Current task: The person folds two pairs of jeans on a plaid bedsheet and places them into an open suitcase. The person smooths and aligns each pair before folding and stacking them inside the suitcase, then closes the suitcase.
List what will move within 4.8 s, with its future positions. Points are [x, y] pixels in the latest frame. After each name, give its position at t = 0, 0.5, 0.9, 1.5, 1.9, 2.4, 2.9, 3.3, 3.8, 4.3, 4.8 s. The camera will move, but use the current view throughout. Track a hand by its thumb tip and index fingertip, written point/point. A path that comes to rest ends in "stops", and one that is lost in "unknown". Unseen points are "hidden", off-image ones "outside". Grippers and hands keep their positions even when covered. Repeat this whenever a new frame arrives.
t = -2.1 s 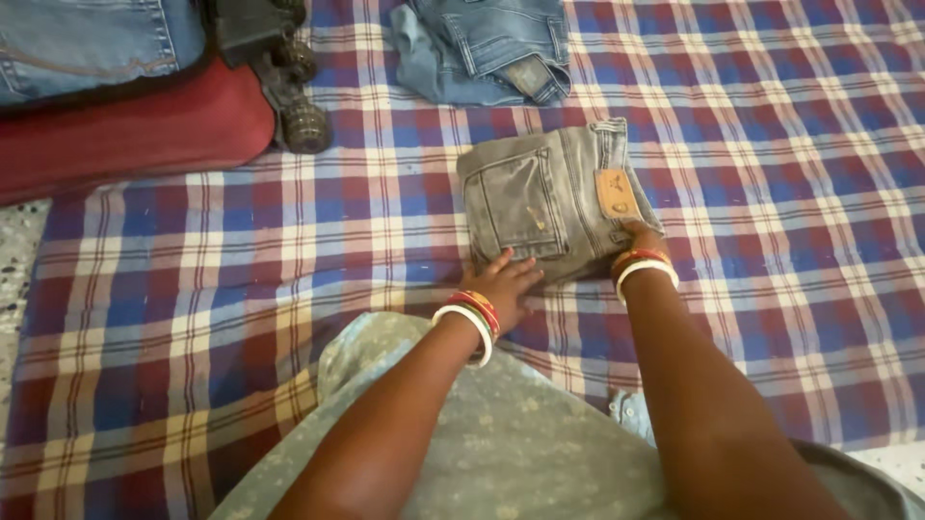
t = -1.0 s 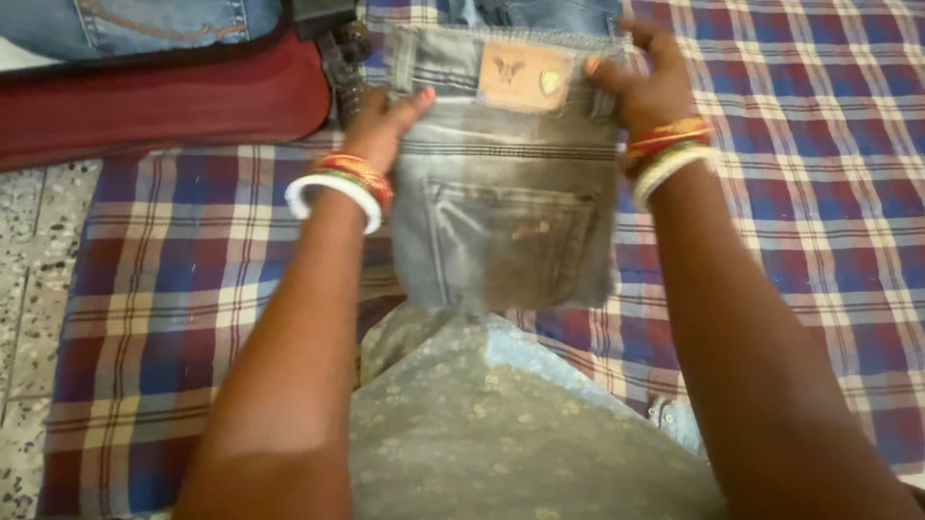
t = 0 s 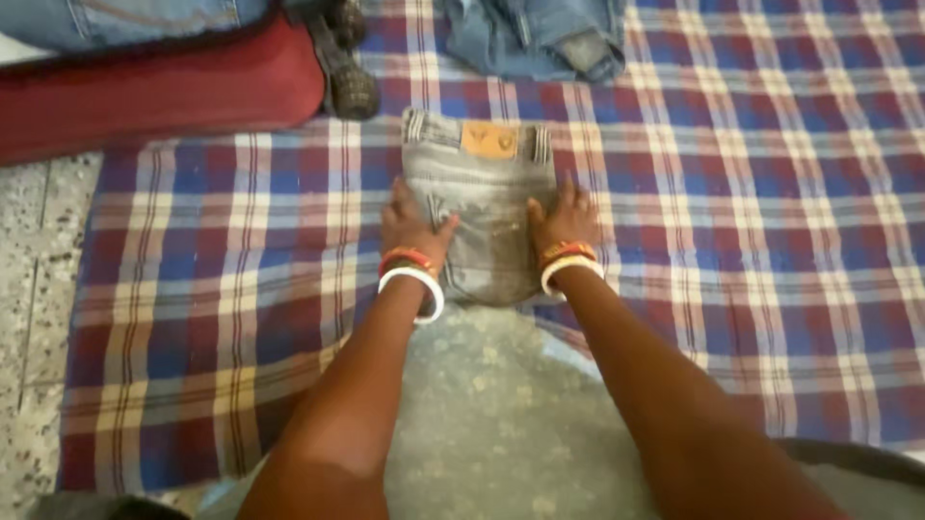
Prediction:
grey jeans: [481, 209] [480, 207] [480, 207] [480, 207] [479, 218] [513, 271] [163, 395] outside outside outside outside
left hand: [456, 224]/[395, 183] [461, 218]/[435, 174] [502, 203]/[486, 157] [444, 222]/[399, 188] [426, 195]/[408, 206] [461, 212]/[425, 221] [151, 171]/[144, 163] outside outside outside outside
right hand: [530, 211]/[564, 184] [511, 205]/[526, 166] [461, 217]/[464, 172] [532, 211]/[566, 180] [532, 201]/[550, 218] [581, 236]/[582, 241] [430, 155]/[454, 132] [73, 85]/[190, 73] outside outside outside

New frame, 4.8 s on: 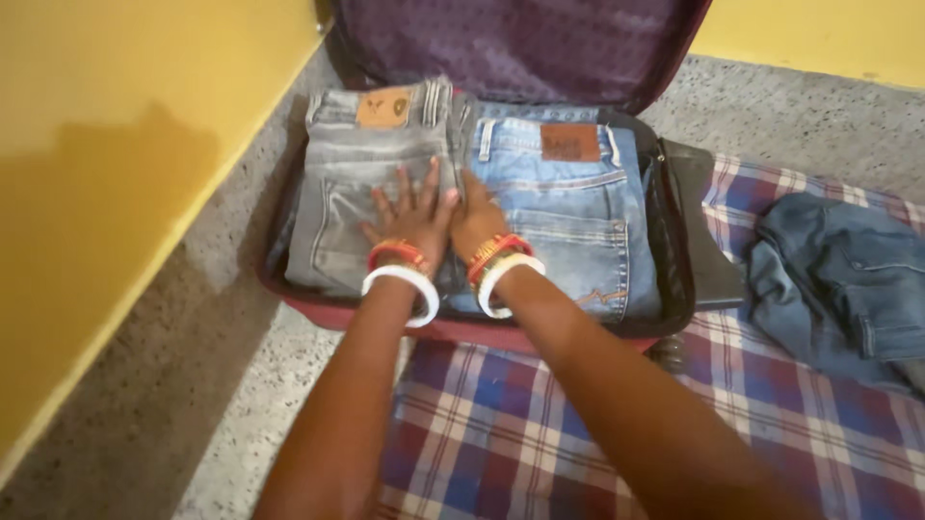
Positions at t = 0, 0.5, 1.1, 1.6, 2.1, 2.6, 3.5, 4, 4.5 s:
grey jeans: [376, 188] [429, 146] stops
left hand: [460, 201]/[430, 155] [523, 107]/[468, 51] [427, 89]/[373, 47] [519, 166]/[455, 110] [523, 172]/[460, 112] [528, 169]/[460, 106] [496, 176]/[481, 131] [450, 195]/[411, 129] [627, 379]/[566, 308]
right hand: [450, 202]/[470, 161] [534, 169]/[560, 114] [522, 165]/[547, 107] [563, 169]/[583, 124] [603, 152]/[624, 84] [574, 162]/[612, 104] [500, 162]/[521, 105] [488, 217]/[510, 134] [603, 360]/[600, 306]

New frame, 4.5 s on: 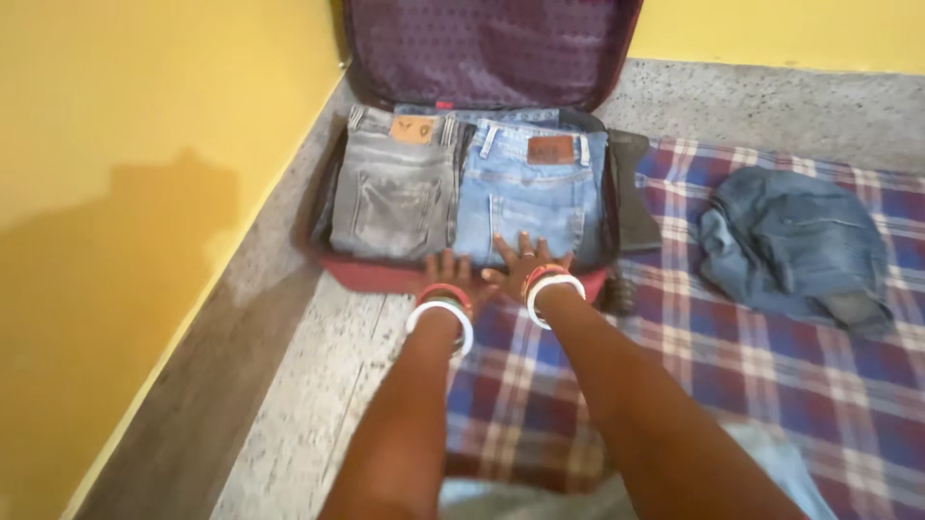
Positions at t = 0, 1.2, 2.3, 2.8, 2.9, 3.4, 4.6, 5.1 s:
blue jeans with grey patch: [795, 243] [795, 243] [795, 243] [757, 187] [758, 183] [795, 254] [752, 345] [745, 328]
left hand: [501, 287]/[462, 249] [707, 284]/[698, 205] [651, 270]/[665, 214] [727, 264]/[734, 207] [682, 286]/[700, 224] [712, 234]/[697, 196] [592, 334]/[584, 298] [603, 345]/[600, 321]
right hand: [491, 283]/[490, 250] [741, 267]/[746, 220] [755, 287]/[753, 259] [774, 289]/[775, 271] [755, 278]/[747, 282] [828, 328]/[871, 206] [764, 357]/[769, 315] [773, 350]/[757, 307]

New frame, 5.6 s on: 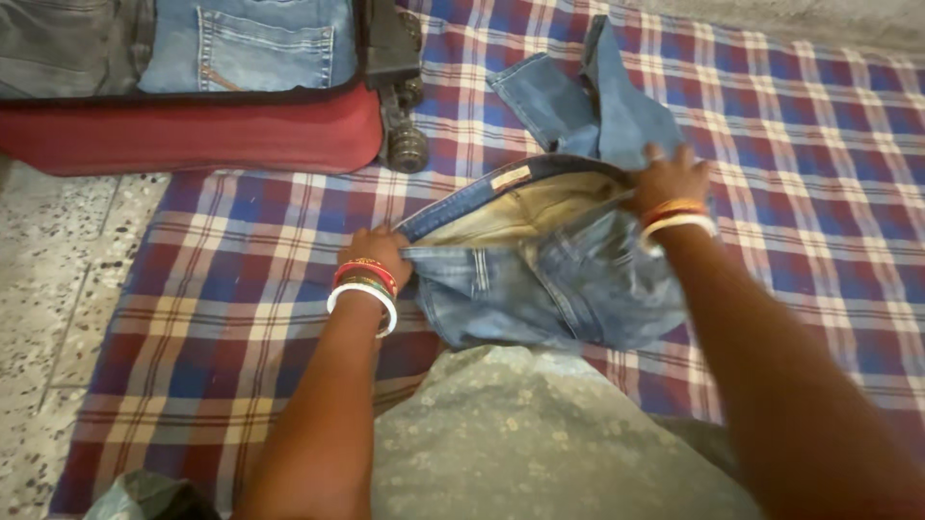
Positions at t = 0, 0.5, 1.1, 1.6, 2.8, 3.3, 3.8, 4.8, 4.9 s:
blue jeans with grey patch: [556, 238] [607, 240] [610, 231] [664, 241] [557, 194] [541, 181] [543, 108] [499, 222] [501, 221]
left hand: [410, 262]/[405, 245] [427, 208]/[389, 208] [404, 177]/[387, 199] [539, 181]/[548, 199] [468, 51]/[457, 16] [441, 12]/[444, 7] unknown
right hand: [620, 208]/[624, 176] [800, 119]/[837, 98] [789, 124]/[806, 145] [569, 201]/[586, 187] [558, 221]/[637, 142] [600, 244]/[616, 220] [802, 142]/[877, 90] [552, 248]/[563, 225] [556, 251]/[575, 220]

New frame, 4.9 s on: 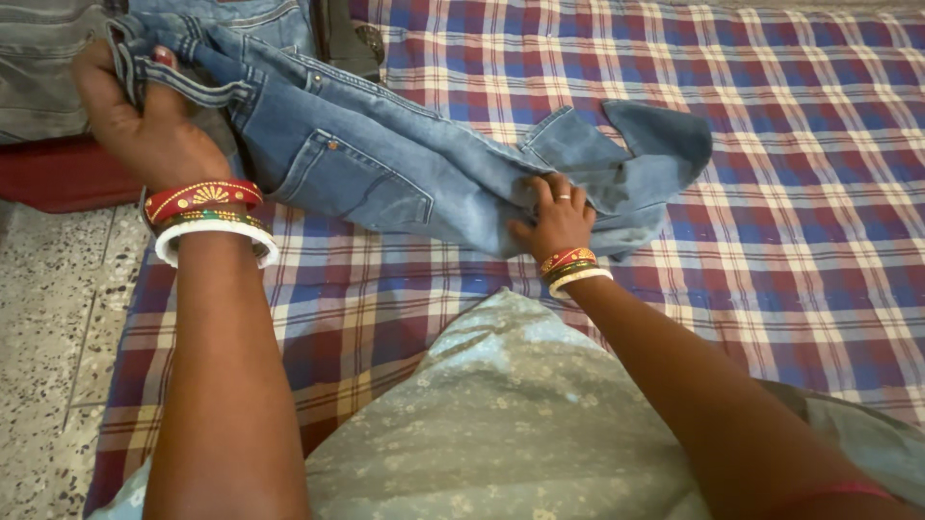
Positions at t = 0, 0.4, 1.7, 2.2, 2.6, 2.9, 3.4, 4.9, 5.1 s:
blue jeans with grey patch: [445, 181] [447, 185] [430, 191] [424, 191] [414, 173] [371, 221] [418, 197] [372, 185] [366, 190]
left hand: [164, 58]/[146, 59] [169, 59]/[145, 58] [100, 78]/[79, 62] [85, 77]/[72, 62] [47, 103]/[49, 101] [454, 204]/[432, 143] [443, 132]/[436, 117] [335, 77]/[309, 65] [284, 93]/[254, 69]
right hand: [523, 216]/[538, 186] [540, 202]/[552, 202] [552, 242]/[555, 223] [541, 242]/[533, 223] [586, 173]/[577, 161] [491, 180]/[482, 166] [510, 198]/[502, 189] [510, 178]/[517, 165] [508, 174]/[509, 162]

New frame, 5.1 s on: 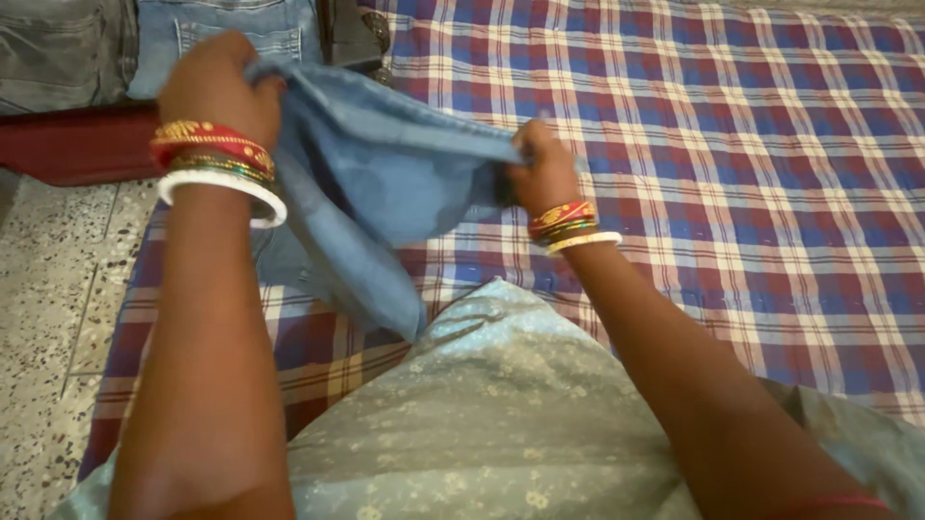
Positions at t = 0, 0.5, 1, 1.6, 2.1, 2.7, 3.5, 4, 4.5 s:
blue jeans with grey patch: [369, 181] [384, 213] [348, 169] [409, 212] [389, 189] [423, 234] [412, 234] [431, 220] [441, 163]
left hand: [288, 80]/[258, 56] [336, 143]/[364, 132] [227, 71]/[232, 51] [486, 156]/[471, 149] [410, 113]/[429, 96] [469, 274]/[475, 250] [472, 270]/[481, 266] [483, 248]/[499, 230] [439, 125]/[438, 124]
right hand: [512, 169]/[513, 156] [487, 196]/[461, 187] [551, 146]/[549, 131] [528, 177]/[520, 152] [629, 112]/[626, 106] [651, 227]/[652, 229] [646, 227]/[667, 234] [722, 179]/[730, 185] [784, 135]/[779, 145]

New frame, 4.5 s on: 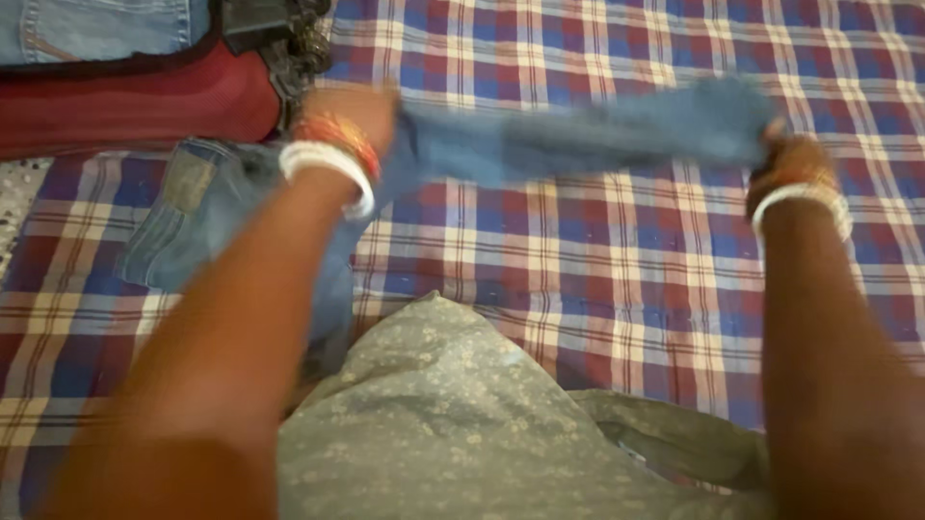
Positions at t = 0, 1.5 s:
blue jeans with grey patch: [383, 159] [346, 234]
left hand: [378, 115]/[379, 112] [463, 233]/[462, 239]
right hand: [773, 147]/[767, 156] [471, 251]/[476, 241]

